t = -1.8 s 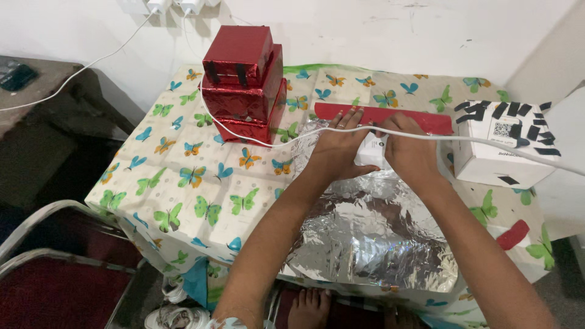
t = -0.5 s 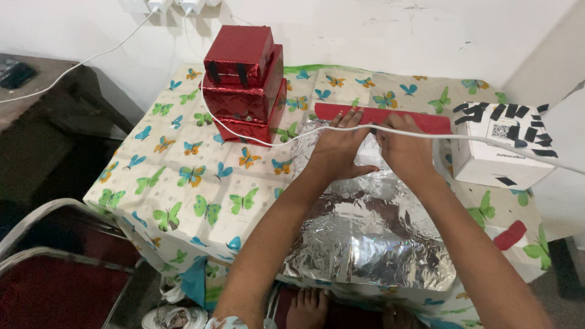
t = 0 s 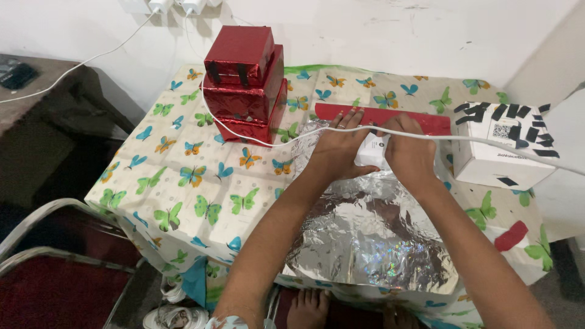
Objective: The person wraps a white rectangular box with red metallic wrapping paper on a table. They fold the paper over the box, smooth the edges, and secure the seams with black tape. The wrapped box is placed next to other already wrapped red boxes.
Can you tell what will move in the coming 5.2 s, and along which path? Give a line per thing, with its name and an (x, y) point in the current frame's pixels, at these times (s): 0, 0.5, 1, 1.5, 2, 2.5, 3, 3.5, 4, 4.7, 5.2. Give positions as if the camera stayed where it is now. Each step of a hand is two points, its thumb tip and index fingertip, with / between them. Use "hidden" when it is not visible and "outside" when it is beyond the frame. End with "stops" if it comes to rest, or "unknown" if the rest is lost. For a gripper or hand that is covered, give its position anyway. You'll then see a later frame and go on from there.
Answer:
red metallic wrapping paper with silver backing: (370, 202) (369, 202) (369, 202) (370, 202) (369, 202) (369, 202) (368, 202) (369, 204) (372, 202) (384, 192) (386, 181)
left hand: (376, 169)/(370, 127) (375, 170)/(372, 126) (376, 168)/(372, 126) (375, 170)/(371, 126) (375, 170)/(371, 126) (374, 171)/(370, 127) (373, 170)/(370, 128) (374, 174)/(371, 130) (374, 290)/(392, 232) (373, 243)/(393, 208) (334, 204)/(339, 184)
right hand: (393, 134)/(383, 133) (395, 135)/(378, 134) (396, 133)/(383, 133) (398, 137)/(380, 132) (394, 139)/(383, 125) (396, 137)/(381, 132) (393, 134)/(383, 130) (398, 144)/(384, 135) (390, 143)/(386, 133) (409, 147)/(396, 134) (460, 192)/(457, 179)

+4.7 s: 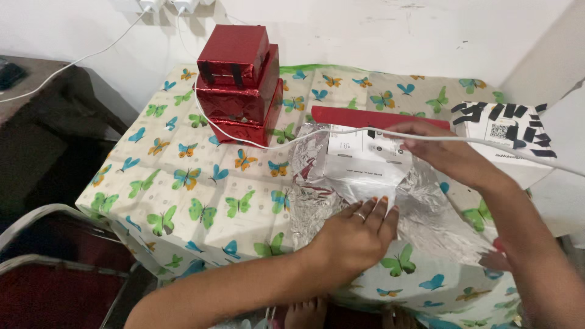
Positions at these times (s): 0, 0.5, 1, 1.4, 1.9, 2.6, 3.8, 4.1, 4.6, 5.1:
red metallic wrapping paper with silver backing: (379, 192) (381, 180) (379, 153) (380, 151) (379, 141) (377, 131) (380, 130) (381, 130) (377, 127) (375, 130)
left hand: (369, 243)/(388, 207) (329, 204)/(334, 184) (339, 144)/(353, 113) (365, 192)/(378, 154) (369, 184)/(373, 148) (372, 164)/(366, 124) (387, 169)/(369, 118) (387, 169)/(368, 118) (375, 167)/(368, 118) (378, 162)/(366, 114)
right hand: (404, 146)/(391, 134) (454, 191)/(451, 178) (460, 126)/(472, 112) (448, 116)/(456, 105) (368, 173)/(381, 134) (370, 178)/(387, 131) (464, 152)/(472, 146) (461, 151)/(482, 123) (367, 152)/(384, 118) (371, 119)/(374, 101)

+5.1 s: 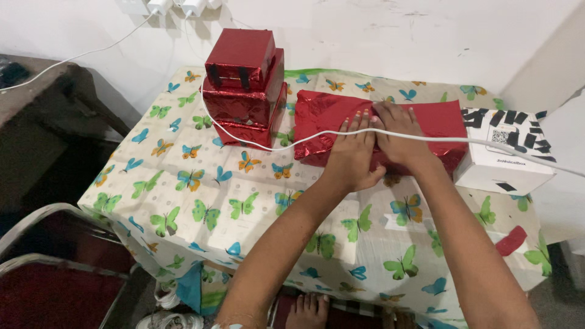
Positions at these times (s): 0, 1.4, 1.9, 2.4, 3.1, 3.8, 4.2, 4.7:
red metallic wrapping paper with silver backing: (379, 133) (373, 161) (373, 165) (375, 163) (373, 162) (375, 162) (371, 163) (370, 164)
left hand: (382, 166)/(371, 118) (368, 139)/(361, 123) (358, 124)/(349, 126) (347, 121)/(344, 129) (302, 114)/(296, 120) (302, 105)/(298, 105) (381, 145)/(378, 128) (377, 150)/(372, 137)
right hand: (375, 122)/(378, 104) (375, 132)/(375, 124) (372, 129)/(374, 130) (373, 126)/(380, 129) (374, 128)/(379, 130) (375, 127)/(379, 131) (377, 131)/(381, 129) (426, 111)/(419, 108)

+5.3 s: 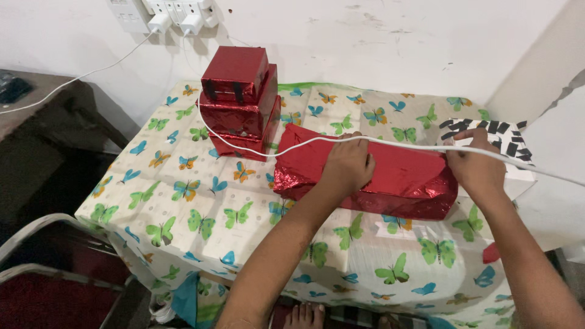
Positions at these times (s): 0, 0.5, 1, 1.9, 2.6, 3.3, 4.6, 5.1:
right hand: (447, 143)/(461, 140) (460, 181)/(460, 191) (462, 214)/(461, 214) (452, 177)/(454, 180) (451, 169)/(440, 162) (363, 164)/(369, 152) (356, 148)/(367, 139) (356, 145)/(366, 139)

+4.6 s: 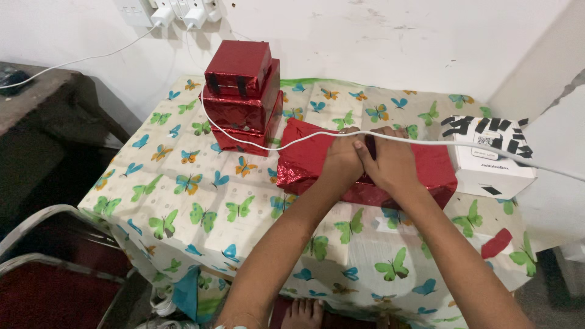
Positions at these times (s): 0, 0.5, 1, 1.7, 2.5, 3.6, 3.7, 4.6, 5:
red metallic wrapping paper with silver backing: (367, 166) (367, 166) (367, 167) (366, 166) (367, 166) (365, 169) (365, 168) (371, 144) (371, 155)
left hand: (362, 148)/(362, 141) (363, 146)/(362, 140) (365, 147)/(362, 137) (363, 145)/(364, 139) (364, 146)/(363, 139) (343, 188)/(354, 136) (342, 187)/(357, 136) (352, 172)/(361, 122) (351, 180)/(356, 151)
right hand: (358, 143)/(368, 135) (358, 140)/(368, 134) (357, 142)/(368, 135) (357, 144)/(369, 129) (358, 142)/(367, 136) (361, 187)/(368, 135) (369, 195)/(367, 137) (361, 175)/(381, 121) (374, 166)/(376, 153)

